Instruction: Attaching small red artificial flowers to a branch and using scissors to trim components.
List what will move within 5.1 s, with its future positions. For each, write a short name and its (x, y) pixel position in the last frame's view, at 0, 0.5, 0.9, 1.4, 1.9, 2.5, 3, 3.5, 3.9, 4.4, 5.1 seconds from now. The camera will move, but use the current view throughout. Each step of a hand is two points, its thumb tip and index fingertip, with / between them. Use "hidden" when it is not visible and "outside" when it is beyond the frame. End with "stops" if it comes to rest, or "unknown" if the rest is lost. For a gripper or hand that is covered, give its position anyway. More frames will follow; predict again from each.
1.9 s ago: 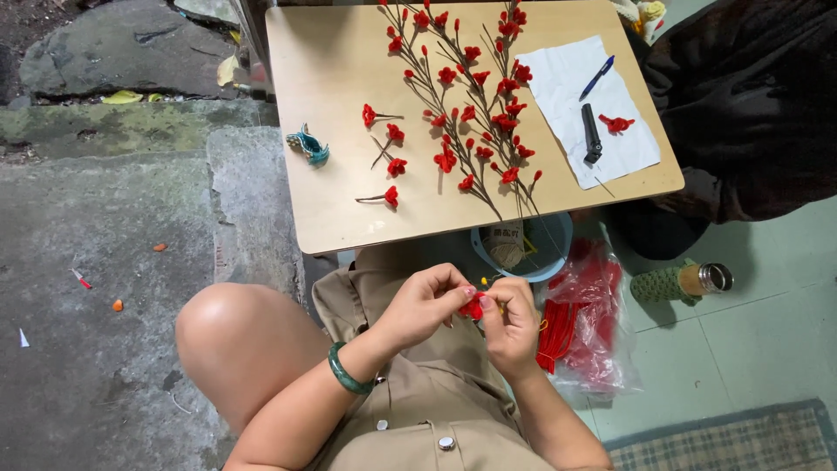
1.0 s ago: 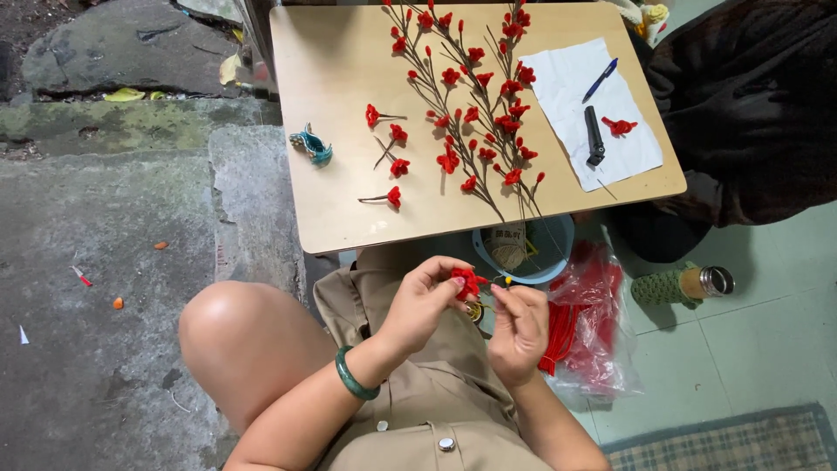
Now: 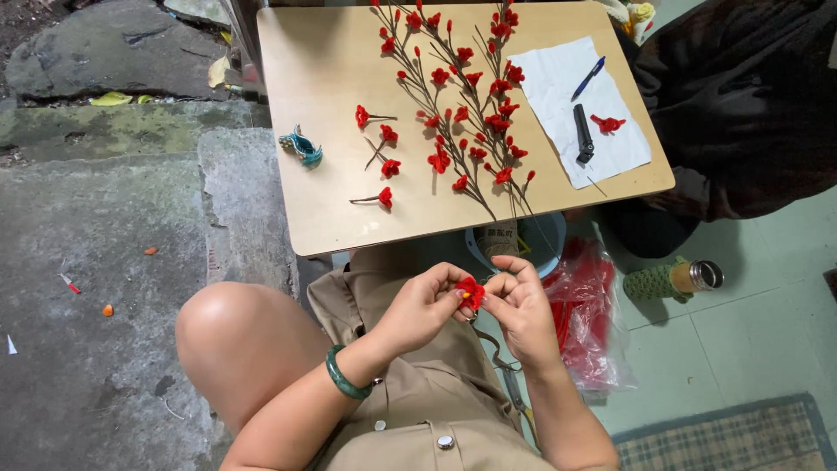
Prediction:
red artificial flower: (469, 293) (469, 302) (468, 309) (475, 300) (478, 299) (479, 302) (484, 304) (482, 311) (484, 321) (480, 338) (483, 324)
left hand: (460, 293)/(472, 282) (467, 311)/(478, 296) (470, 311)/(481, 305) (465, 322)/(479, 275) (483, 316)/(479, 303) (481, 313)/(478, 308) (472, 300)/(476, 302) (468, 305)/(472, 312) (478, 318)/(480, 326) (477, 333)/(480, 342) (476, 309)/(484, 319)
right hand: (478, 298)/(496, 259) (478, 306)/(490, 268) (474, 312)/(473, 288) (482, 307)/(478, 304) (479, 310)/(483, 311) (466, 317)/(469, 300) (505, 308)/(504, 298) (491, 316)/(489, 314) (500, 323)/(498, 311) (491, 342)/(492, 334) (499, 321)/(499, 320)

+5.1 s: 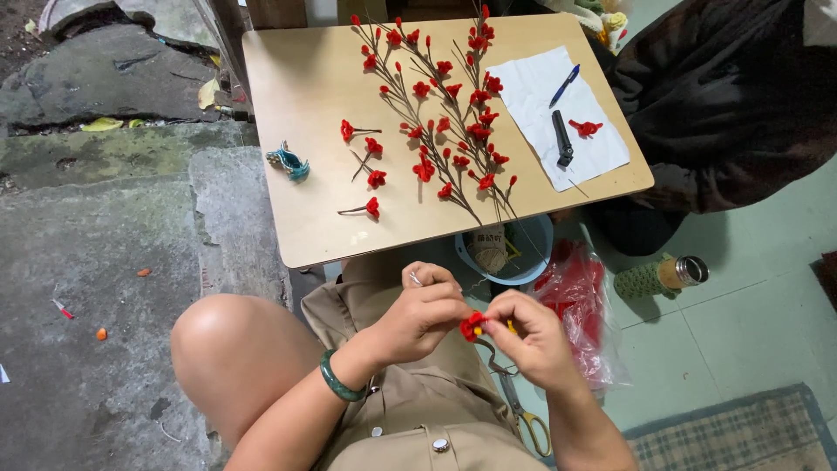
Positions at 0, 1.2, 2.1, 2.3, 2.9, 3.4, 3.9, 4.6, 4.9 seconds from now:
red artificial flower: (472, 326) (440, 289) (460, 278) (464, 283) (469, 291) (460, 279) (462, 277) (465, 283) (470, 287)
brown floral tape strip: (492, 356) (492, 356) (489, 332) (484, 314) (481, 316) (478, 319) (469, 302) (472, 308) (475, 315)
left hand: (464, 311)/(473, 321) (444, 289)/(441, 295) (456, 288)/(456, 289) (460, 292)/(463, 292) (465, 299)/(456, 303) (457, 289)/(458, 287) (457, 287)/(460, 285) (463, 295)/(458, 289) (463, 300)/(462, 298)
right hand: (487, 322)/(487, 321) (542, 363)/(537, 359) (503, 328)/(509, 330) (489, 313)/(497, 315) (471, 300)/(473, 292) (489, 304)/(492, 277) (481, 311)/(496, 276) (476, 305)/(524, 270) (481, 301)/(538, 270)

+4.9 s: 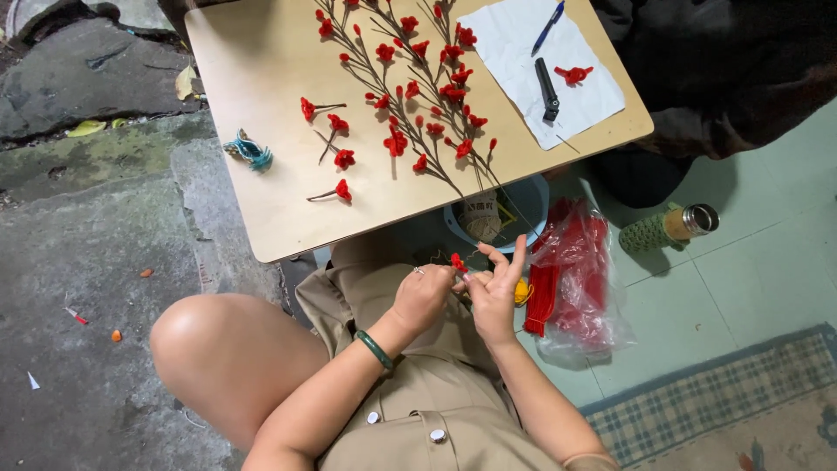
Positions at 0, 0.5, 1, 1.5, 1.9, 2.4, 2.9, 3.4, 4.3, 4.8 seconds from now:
red artificial flower: (458, 263) (465, 263) (465, 264) (466, 269) (468, 286) (471, 292) (474, 294) (467, 282) (465, 272) (466, 266)
brown floral tape strip: (462, 293) (462, 295) (461, 293) (460, 295) (471, 309) (472, 309) (473, 309) (475, 309) (463, 298) (456, 298)
left hand: (451, 278)/(450, 275) (455, 272)/(457, 267) (454, 271)/(455, 266) (456, 276)/(454, 274) (458, 287)/(458, 284) (460, 297)/(459, 292) (463, 301)/(462, 296) (455, 288)/(457, 285) (456, 281)/(456, 284) (452, 273)/(459, 281)
right hand: (469, 278)/(526, 240) (464, 277)/(488, 254) (462, 276)/(459, 273) (468, 281)/(465, 282) (472, 295)/(472, 286) (476, 298)/(475, 294) (481, 298)/(481, 294) (483, 299)/(488, 282) (463, 281)/(458, 279) (463, 275)/(460, 271)

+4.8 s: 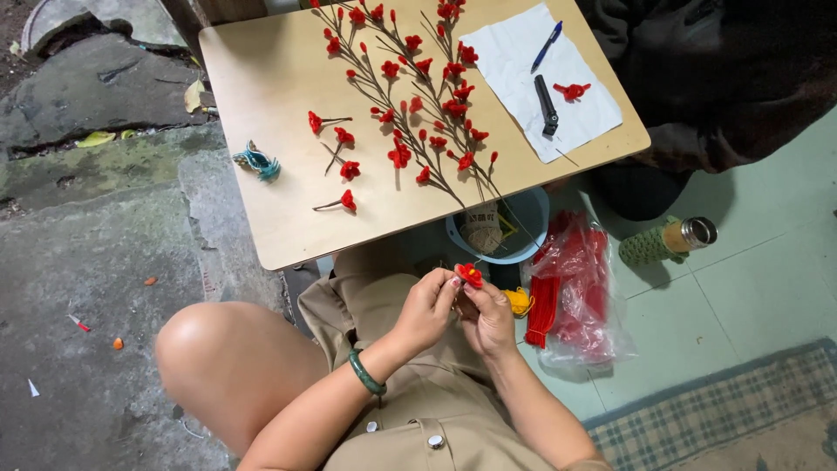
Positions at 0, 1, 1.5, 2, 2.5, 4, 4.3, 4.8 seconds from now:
red artificial flower: (468, 275) (471, 273) (468, 273) (475, 270) (461, 285) (451, 279) (457, 273) (449, 271)
left hand: (454, 282)/(461, 290) (461, 295)/(457, 282) (455, 288)/(460, 290) (462, 288)/(466, 294) (468, 300)/(458, 282) (460, 297)/(453, 296) (460, 290)/(465, 280) (453, 286)/(448, 284)
right hand: (465, 284)/(463, 280) (465, 278)/(471, 277) (459, 282)/(454, 284) (470, 279)/(470, 278) (458, 289)/(464, 299) (450, 296)/(447, 300) (456, 291)/(456, 296) (450, 291)/(447, 294)

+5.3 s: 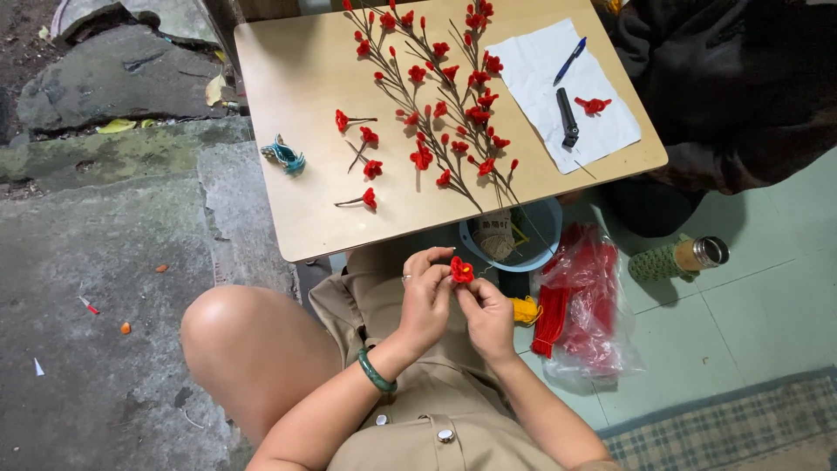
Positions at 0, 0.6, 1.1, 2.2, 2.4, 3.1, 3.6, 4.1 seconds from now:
red artificial flower: (460, 271) (473, 258) (455, 266) stops
left hand: (452, 277)/(456, 282) (461, 277)/(465, 269) (456, 278)/(452, 284) (452, 271)/(448, 283) (451, 270)/(451, 284) (461, 281)/(455, 285) (468, 288)/(459, 282) (459, 276)/(466, 282)
right hand: (457, 286)/(453, 291) (469, 276)/(464, 277) (451, 290)/(450, 291) (449, 289)/(450, 278) (452, 287)/(452, 282) (454, 287)/(451, 290) stops

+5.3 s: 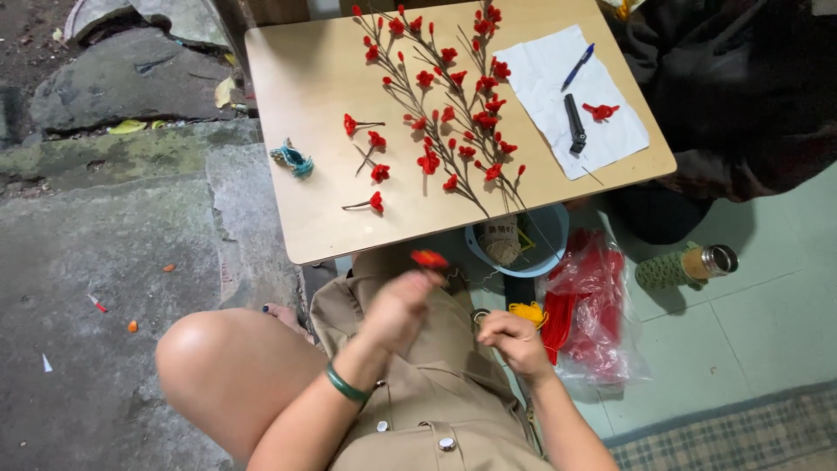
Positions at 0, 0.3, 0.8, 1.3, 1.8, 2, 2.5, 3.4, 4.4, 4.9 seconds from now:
red artificial flower: (429, 260) (396, 238) (439, 266) (447, 283) (437, 300) (438, 300) (438, 301) (433, 291) (442, 299) (444, 304)
brown floral tape strip: (481, 330) (494, 341) hidden hidden hidden hidden hidden hidden hidden hidden
left hand: (433, 284)/(435, 289) (403, 259)/(404, 254) (429, 287)/(419, 263) (428, 293)/(432, 271) (436, 305)/(443, 293) (434, 304)/(442, 292) (426, 308)/(440, 296) (428, 292)/(434, 289) (437, 295)/(446, 295) (439, 298)/(450, 300)
right hand: (477, 335)/(477, 336) (492, 320)/(500, 282) (447, 297)/(441, 279) (442, 291)/(445, 293) (443, 306)/(443, 293) (450, 307)/(451, 296) (444, 306)/(446, 302) (455, 303)/(458, 295) (451, 300)/(454, 292) (453, 305)/(456, 302)

